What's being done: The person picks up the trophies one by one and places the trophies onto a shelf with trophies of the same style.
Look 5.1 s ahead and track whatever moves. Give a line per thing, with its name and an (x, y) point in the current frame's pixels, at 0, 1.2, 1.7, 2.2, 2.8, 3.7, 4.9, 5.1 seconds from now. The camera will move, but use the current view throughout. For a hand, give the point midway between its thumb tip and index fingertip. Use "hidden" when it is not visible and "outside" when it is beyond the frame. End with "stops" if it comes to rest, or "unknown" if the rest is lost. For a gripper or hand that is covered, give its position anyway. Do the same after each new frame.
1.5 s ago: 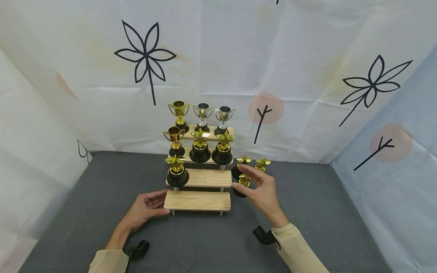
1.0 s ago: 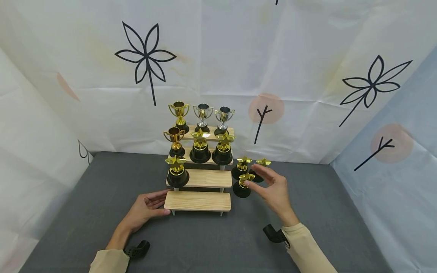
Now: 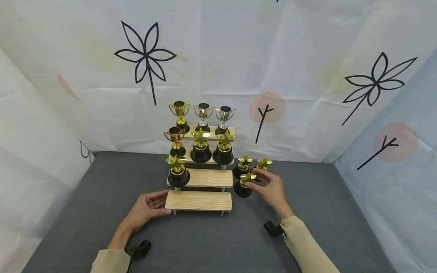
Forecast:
gold star trophy with black base: (244, 185) (245, 185) (246, 185) (248, 183) (249, 181) (234, 185) (214, 180) (212, 179)
right hand: (249, 178) (246, 179) (248, 177) (250, 175) (251, 174) (236, 177) (213, 172) (210, 170)

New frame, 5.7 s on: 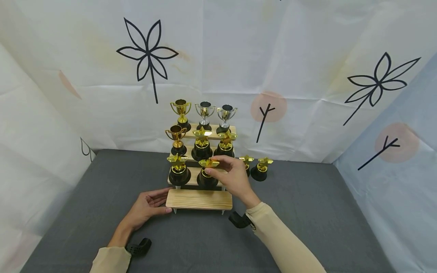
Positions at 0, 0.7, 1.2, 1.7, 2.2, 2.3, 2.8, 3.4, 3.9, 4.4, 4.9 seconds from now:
right hand: (206, 165) (202, 163) (199, 163) (201, 162) (211, 165) (214, 166) (232, 166) (253, 165) (266, 163) (274, 162) (270, 162)

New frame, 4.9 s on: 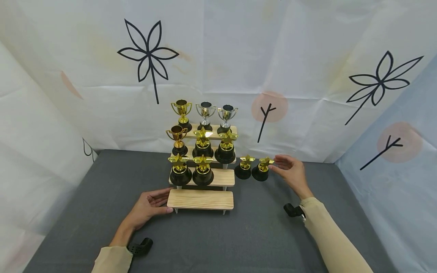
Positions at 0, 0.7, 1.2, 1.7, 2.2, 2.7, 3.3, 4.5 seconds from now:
gold star trophy with black base: (262, 169) (261, 169) (262, 169) (264, 171) (266, 170) (263, 170) (255, 171) (232, 171)
right hand: (272, 162) (266, 162) (265, 162) (268, 164) (270, 163) (268, 164) (261, 164) (235, 164)

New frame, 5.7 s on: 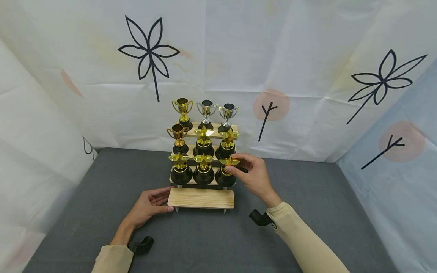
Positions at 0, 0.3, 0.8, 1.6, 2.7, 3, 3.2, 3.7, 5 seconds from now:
gold star trophy with black base: (245, 166) (245, 166) (245, 166) (245, 166) (245, 166) (245, 166) (245, 167) (246, 168) (254, 173)
right hand: (227, 163) (228, 163) (236, 163) (254, 158) (247, 159) (246, 160) (245, 160) (246, 162) (257, 167)

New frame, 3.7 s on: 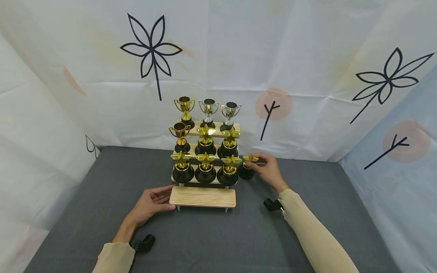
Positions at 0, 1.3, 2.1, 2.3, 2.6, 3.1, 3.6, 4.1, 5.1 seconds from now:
gold star trophy with black base: (248, 167) (256, 172) (246, 187) (241, 191) (236, 194) (224, 199) (211, 198) (198, 196) (184, 196)
right hand: (248, 161) (259, 167) (249, 183) (244, 185) (238, 188) (225, 193) (210, 193) (196, 190) (180, 189)

